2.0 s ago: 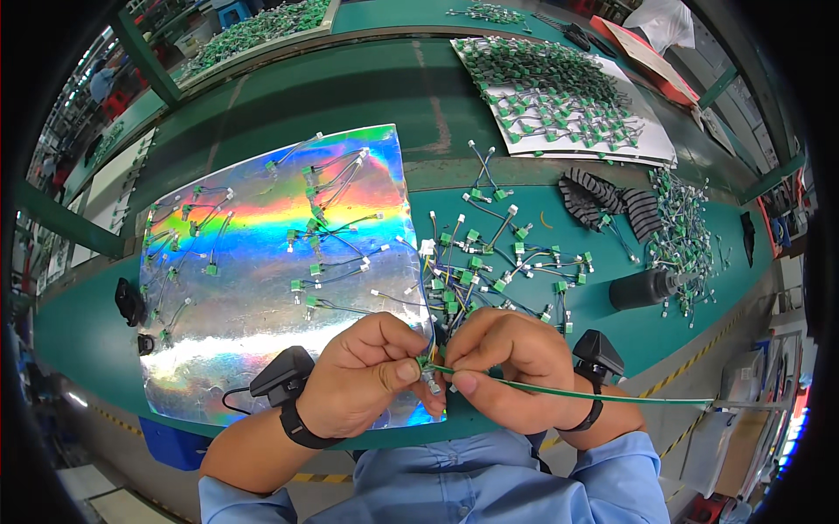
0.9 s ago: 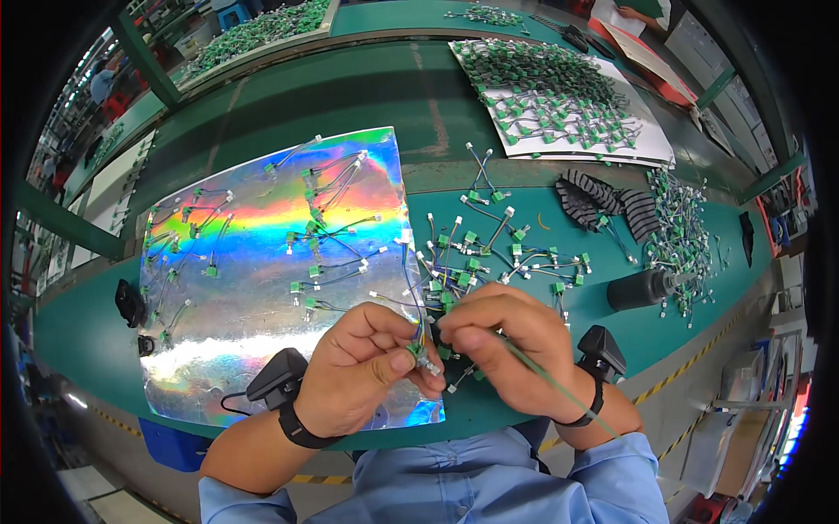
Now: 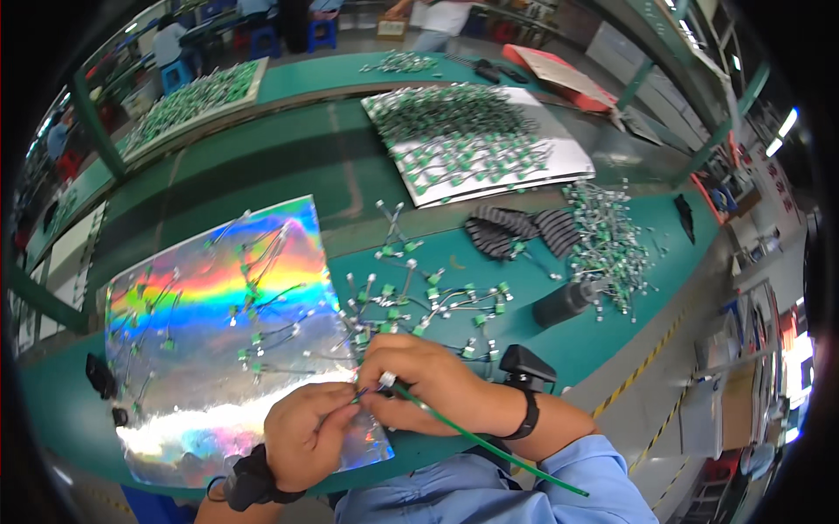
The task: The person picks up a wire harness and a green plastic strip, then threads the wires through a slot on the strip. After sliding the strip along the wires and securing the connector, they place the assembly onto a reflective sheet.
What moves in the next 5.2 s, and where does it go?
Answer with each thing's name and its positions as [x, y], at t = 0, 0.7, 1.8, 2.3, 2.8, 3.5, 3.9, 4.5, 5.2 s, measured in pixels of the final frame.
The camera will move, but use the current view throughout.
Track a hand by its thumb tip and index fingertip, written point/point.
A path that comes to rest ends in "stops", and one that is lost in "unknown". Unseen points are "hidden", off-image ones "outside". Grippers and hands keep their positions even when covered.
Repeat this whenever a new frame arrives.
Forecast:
wire harness with green block and white connector: [366, 390] [368, 384] [359, 380] [368, 378] [366, 379] [381, 400] [378, 394] [360, 364] [372, 349]
long green plastic strip: [482, 441] [469, 445] [482, 399] [479, 430] [484, 426] [516, 410] [507, 396] [294, 413] [346, 381]
left hand: [352, 408]/[348, 397] [346, 404]/[344, 394] [317, 395]/[337, 385] [327, 404]/[338, 398] [328, 400]/[334, 397] [347, 414]/[349, 407] [343, 415]/[338, 402] [340, 406]/[327, 384] [350, 391]/[343, 382]
right hand: [372, 402]/[372, 389] [366, 401]/[371, 387] [396, 414]/[390, 394] [382, 420]/[380, 404] [383, 416]/[383, 402] [393, 421]/[396, 417] [391, 418]/[396, 416] [368, 393]/[368, 385] [362, 385]/[366, 371]

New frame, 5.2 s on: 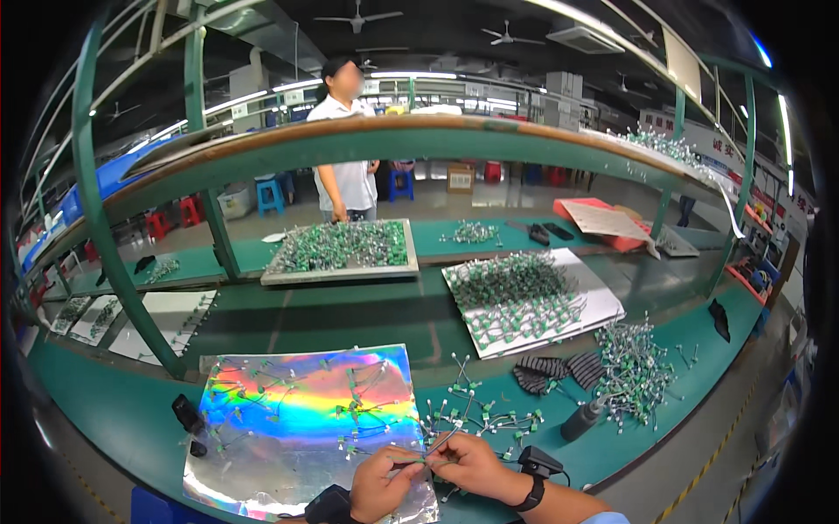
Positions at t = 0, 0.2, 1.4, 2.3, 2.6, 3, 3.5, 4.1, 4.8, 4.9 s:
wire harness with green block and white connector: [439, 444] [440, 443] [435, 421] [426, 439] [426, 443] [435, 455] [435, 464] stops
long green plastic strip: [417, 464] [435, 458] [510, 397] [521, 416] [512, 448] [506, 455] [505, 456] stops
left hand: [418, 470]/[415, 463] [421, 468]/[415, 460] [414, 445]/[411, 430] [403, 459]/[412, 448] [405, 463]/[415, 449] [412, 471]/[426, 459] [415, 477]/[428, 467] stops
right hand: [428, 467]/[432, 459] [427, 462]/[431, 455] [455, 442]/[458, 448] [465, 438]/[455, 455] [466, 468]/[453, 473] [450, 477]/[449, 463] [450, 483]/[449, 470] stops

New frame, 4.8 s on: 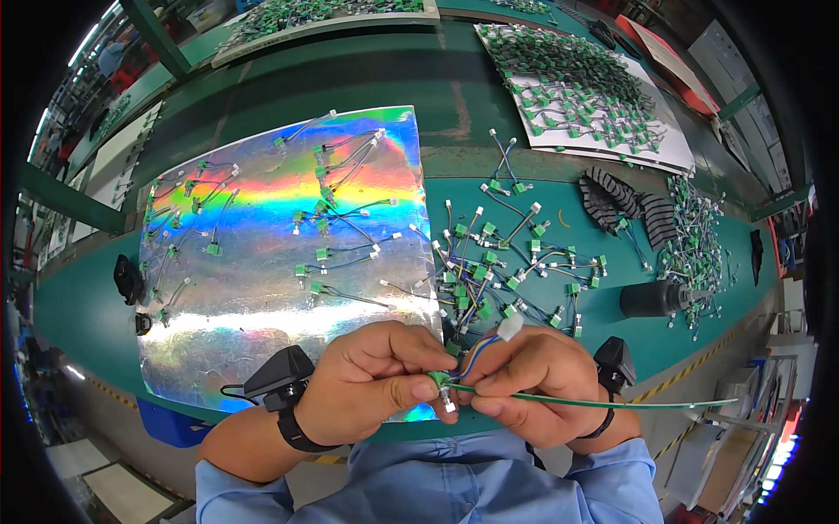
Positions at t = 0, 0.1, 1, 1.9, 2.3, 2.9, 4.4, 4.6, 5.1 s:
wire harness with green block and white connector: [467, 363] [466, 361] [471, 345] [483, 350] [476, 351] [472, 355] [456, 379] [459, 400] [462, 387]
long green plastic strip: [596, 403] [596, 404] [592, 408] [571, 432] [565, 439] [562, 439] [581, 424] [588, 411] [592, 406]
left hand: [424, 390]/[442, 359] [424, 391]/[444, 364] [418, 384]/[442, 357] [428, 381]/[440, 357] [430, 379]/[434, 355] [428, 381]/[424, 359] [424, 390]/[419, 364] stops
right hand: [481, 405]/[489, 390] [483, 406]/[490, 394] [482, 406]/[492, 390] [472, 402]/[487, 387] [462, 391]/[473, 380] [469, 394]/[479, 382] [471, 396]/[490, 387] [476, 402]/[490, 395] [480, 398]/[488, 388]

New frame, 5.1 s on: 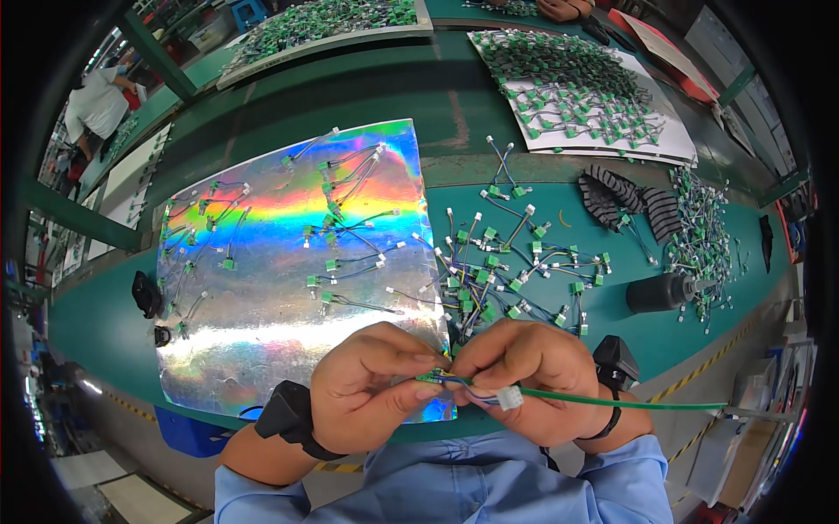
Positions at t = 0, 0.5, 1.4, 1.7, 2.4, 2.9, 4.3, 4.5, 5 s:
wire harness with green block and white connector: [463, 385] [469, 388] [468, 375] [464, 349] [460, 351] [464, 351] [461, 345] [453, 347] [451, 335]
long green plastic strip: [590, 401] [594, 392] [591, 378] [594, 371] [594, 373] [593, 375] [593, 393] [596, 388] [594, 379]
left hand: [427, 398]/[424, 367] [423, 401]/[427, 371] [425, 397]/[428, 362] [421, 389]/[423, 349] [423, 393]/[424, 358] [424, 395]/[424, 360] [416, 392]/[420, 358] [416, 395]/[423, 360] [411, 384]/[426, 351]
right hand: [480, 396]/[486, 385] [478, 402]/[498, 392] [485, 407]/[495, 392] [493, 396]/[501, 373] [479, 393]/[485, 378] [478, 400]/[486, 380] [477, 398]/[483, 381] [477, 399]/[483, 381] [487, 403]/[491, 379]

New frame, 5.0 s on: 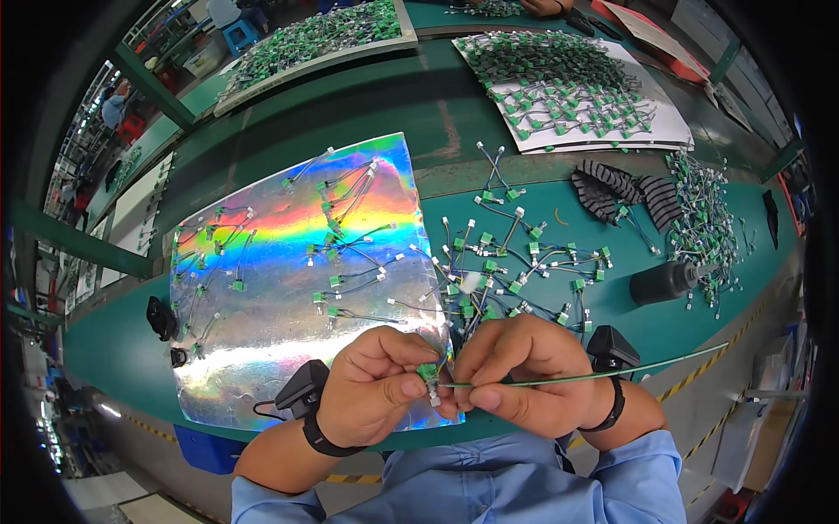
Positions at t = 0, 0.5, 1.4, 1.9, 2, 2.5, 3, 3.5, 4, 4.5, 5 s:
wire harness with green block and white connector: [447, 341] [466, 322] [447, 346] [490, 332] [485, 340] [436, 327] [464, 350] [469, 383] [478, 382] [490, 384] [491, 384]
long green plastic strip: [590, 376] [589, 393] [555, 402] [594, 397] [585, 400] [593, 352] [598, 377] [582, 384] [571, 390] [562, 394] [567, 400]
left hand: [411, 390]/[424, 357] [429, 376]/[435, 350] [437, 386]/[439, 370] [448, 380]/[448, 332] [441, 383]/[443, 334] [396, 370]/[436, 359] [407, 383]/[446, 380] [411, 400]/[449, 408] [414, 399]/[452, 407] [418, 399]/[458, 413] [424, 394]/[462, 413]
right hand: [484, 405]/[486, 381] [471, 384]/[478, 370] [476, 358]/[468, 318] [490, 353]/[499, 334] [478, 359]/[488, 340] [505, 358]/[482, 339] [483, 401]/[484, 384] [484, 411]/[477, 403] [487, 426]/[479, 416] stops

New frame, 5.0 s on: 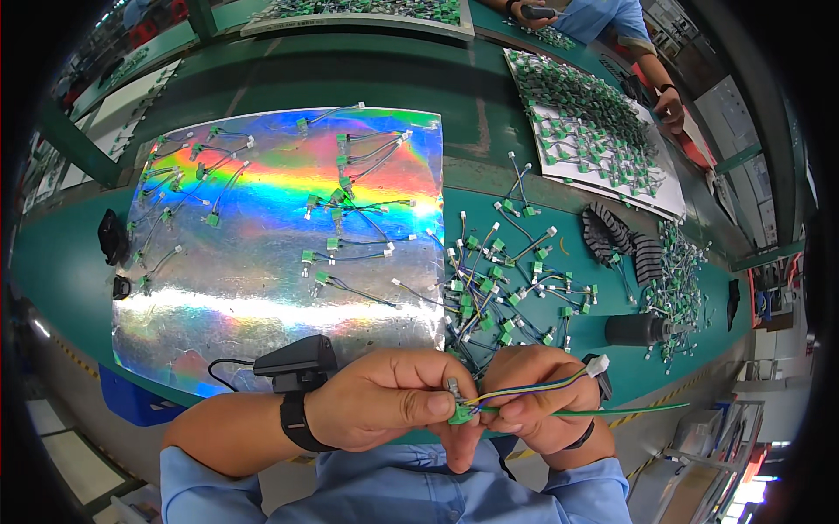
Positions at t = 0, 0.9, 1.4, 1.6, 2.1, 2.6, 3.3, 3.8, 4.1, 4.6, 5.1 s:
wire harness with green block and white connector: [514, 390] [520, 406] [522, 395] [516, 388] [506, 370] [487, 367] [487, 372] [490, 349] [493, 357] [494, 350] [489, 342]
long green plastic strip: [587, 413] [586, 429] [582, 437] [583, 445] [572, 453] [590, 426] [601, 413] [562, 462] [586, 431] [579, 440] [619, 389]
left hand: [443, 393]/[472, 416] [445, 402]/[475, 422] [444, 404]/[474, 420] [446, 398]/[469, 418] [438, 385]/[468, 407] [429, 385]/[456, 410] [431, 386]/[456, 413] [433, 373]/[466, 395] [433, 379]/[466, 398] [432, 376]/[462, 391] [440, 378]/[452, 358]
right hand: [497, 426]/[503, 417] [491, 434]/[504, 429] [487, 432]/[503, 425] [484, 428]/[498, 420] [481, 420]/[489, 418] [478, 424]/[500, 418] [491, 426]/[500, 413] [472, 407]/[488, 411] [481, 413]/[504, 405] [476, 404]/[497, 406] [538, 374]/[546, 346]

